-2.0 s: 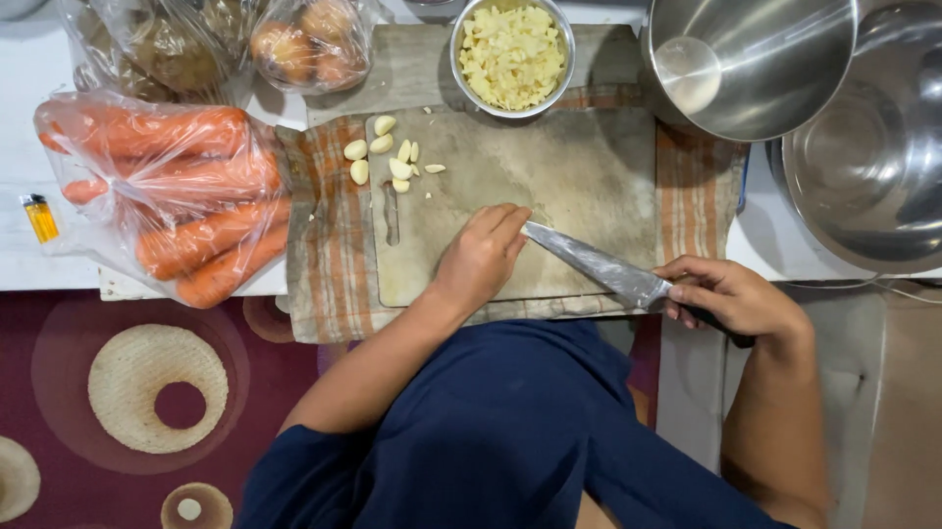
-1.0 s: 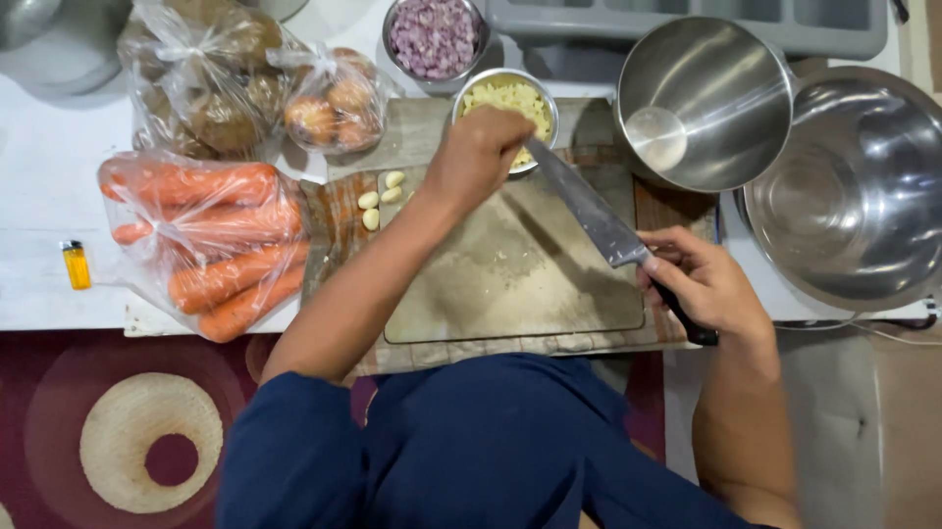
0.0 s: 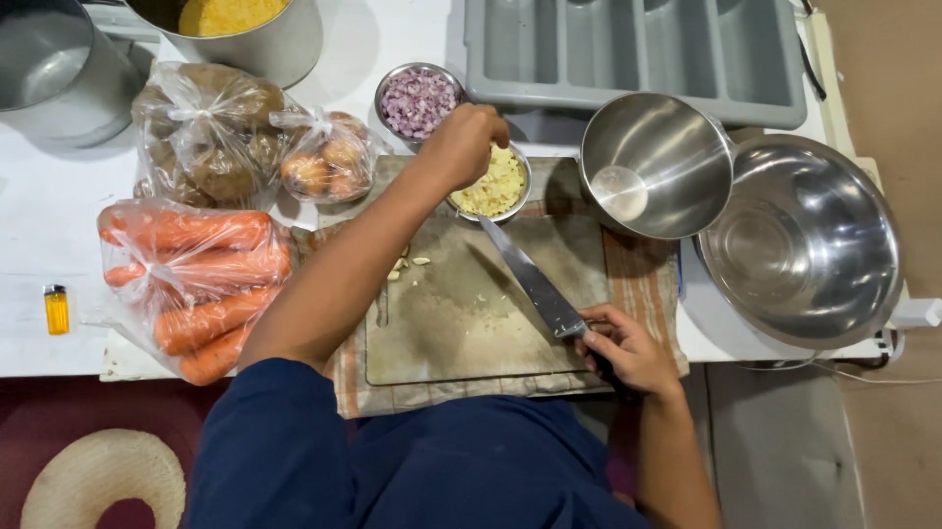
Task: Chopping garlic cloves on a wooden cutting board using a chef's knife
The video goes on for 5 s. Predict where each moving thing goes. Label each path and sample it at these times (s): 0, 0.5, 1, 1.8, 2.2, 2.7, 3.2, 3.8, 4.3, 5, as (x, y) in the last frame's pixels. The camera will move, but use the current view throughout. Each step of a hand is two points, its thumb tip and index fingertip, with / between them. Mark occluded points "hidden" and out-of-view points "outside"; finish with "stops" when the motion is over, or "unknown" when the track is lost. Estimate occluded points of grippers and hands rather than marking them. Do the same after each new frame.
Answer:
chef's knife with black handle: (556, 312) (552, 302) (545, 290) (548, 291) (548, 290) (530, 292) (510, 289) (514, 288) (489, 271) (473, 260)
left hand: (488, 145)/(499, 146) (458, 153)/(468, 143) (393, 242)/(401, 225) (393, 230)/(394, 216) (466, 273)/(472, 256) (475, 310)/(490, 303) (474, 303)/(485, 304) (471, 285)/(483, 281) (476, 293)/(478, 286) (474, 291)/(479, 289)
right hand: (590, 335)/(578, 316) (579, 331)/(575, 313) (574, 322)/(568, 297) (574, 325)/(569, 300) (574, 326)/(568, 302) (545, 334)/(541, 287) (531, 338)/(518, 290) (533, 327)/(520, 280) (512, 314)/(498, 273) (503, 306)/(487, 270)

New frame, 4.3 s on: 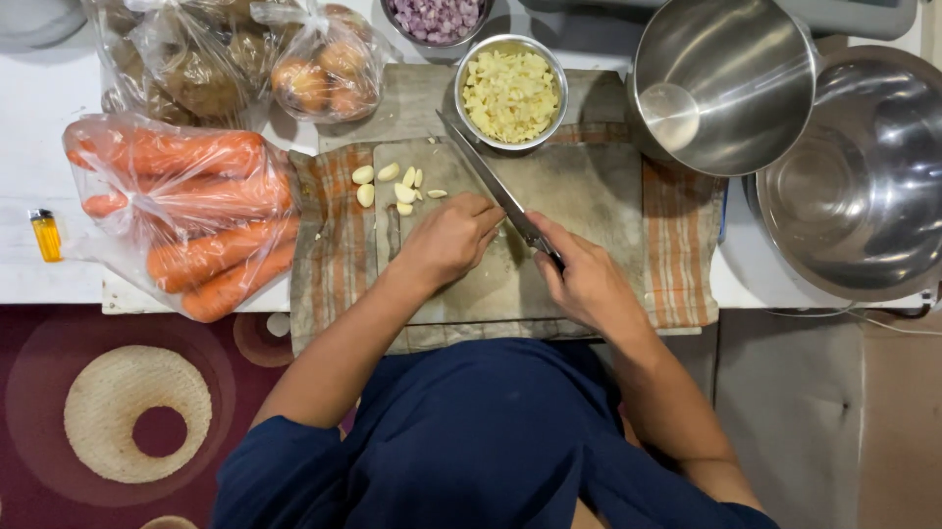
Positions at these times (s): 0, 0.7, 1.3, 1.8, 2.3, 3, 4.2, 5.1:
chef's knife with black handle: (514, 210) (496, 197) (492, 191) (489, 187) (493, 195) stops
right hand: (537, 260)/(524, 214) (527, 250)/(511, 210) (528, 245)/(506, 202) (519, 241)/(501, 200) (533, 250)/(511, 209) (532, 249)/(509, 208) (536, 258)/(513, 215) (535, 260)/(510, 213)

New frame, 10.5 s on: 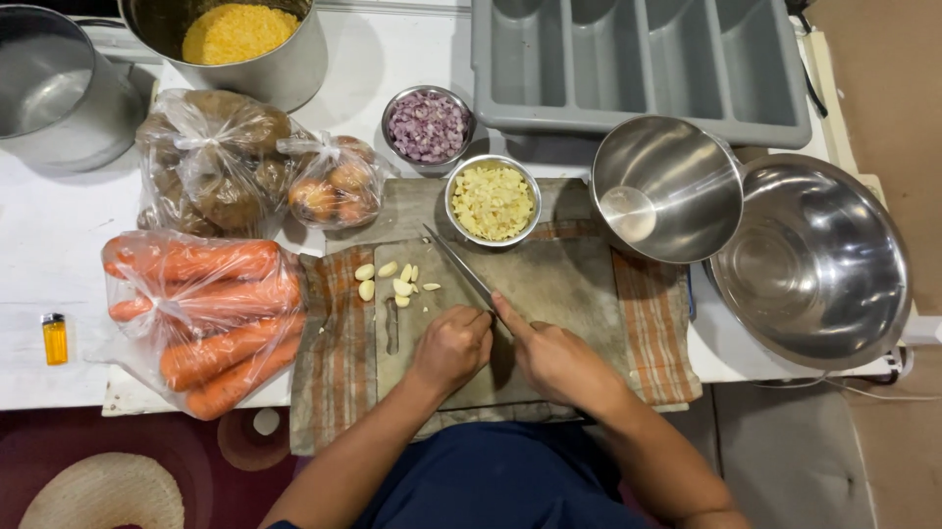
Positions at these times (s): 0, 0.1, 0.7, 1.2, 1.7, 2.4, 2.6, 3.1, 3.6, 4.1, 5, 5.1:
right hand: (526, 349)/(500, 299) (526, 356)/(499, 302) (509, 337)/(488, 289) (527, 353)/(499, 301) (512, 339)/(489, 291) (522, 352)/(497, 303) (513, 346)/(493, 296) (526, 360)/(501, 311) (512, 344)/(490, 293) (526, 361)/(498, 304) (511, 340)/(487, 287) (519, 347)/(493, 295)

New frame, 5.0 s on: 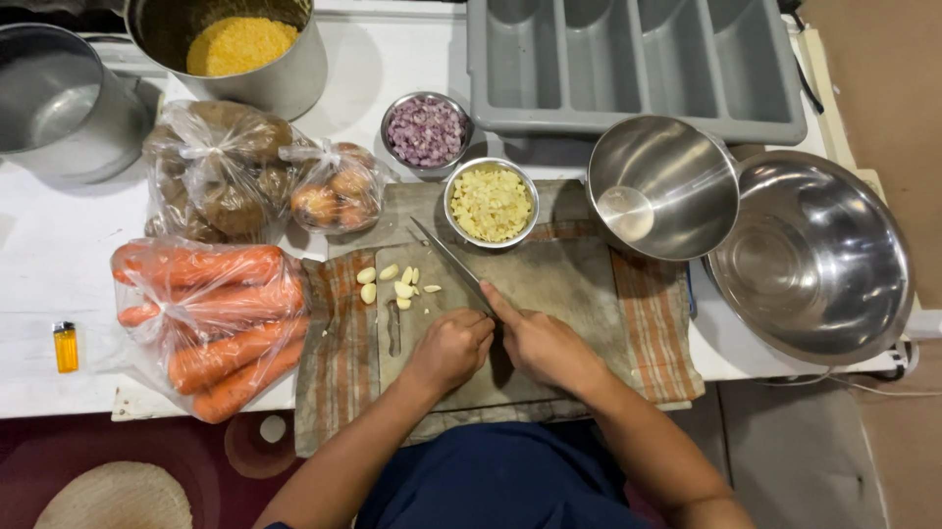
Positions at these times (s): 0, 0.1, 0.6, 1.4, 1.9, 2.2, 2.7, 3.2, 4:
chef's knife with black handle: (471, 279) (476, 288) (483, 296) (487, 298) (478, 290) (473, 277) (485, 296) (475, 281) (485, 294)
right hand: (512, 338)/(487, 286) (519, 346)/(493, 294) (528, 360)/(502, 308) (532, 366)/(505, 308) (519, 353)/(494, 301) (514, 339)/(491, 289) (527, 363)/(502, 310) (514, 344)/(490, 291) (532, 359)/(506, 306)

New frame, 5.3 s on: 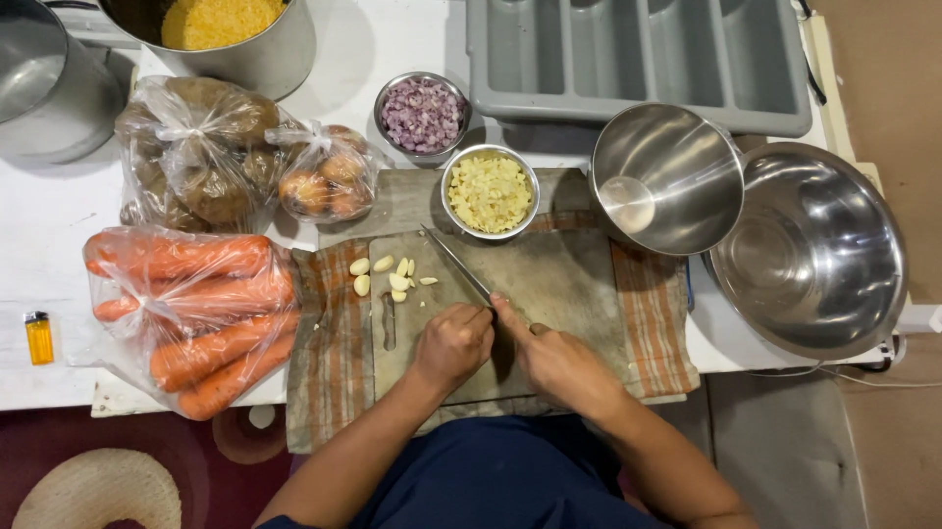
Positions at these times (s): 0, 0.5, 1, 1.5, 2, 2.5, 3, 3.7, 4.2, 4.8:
chef's knife with black handle: (480, 288) (474, 275) (485, 293) (470, 270) (488, 296) (478, 286) (482, 290) (487, 298) (483, 288) (486, 295)
right hand: (528, 356)/(502, 300) (516, 340)/(492, 282) (531, 360)/(504, 303) (509, 335)/(485, 282) (539, 367)/(512, 307) (519, 352)/(493, 296) (529, 358)/(500, 297) stops

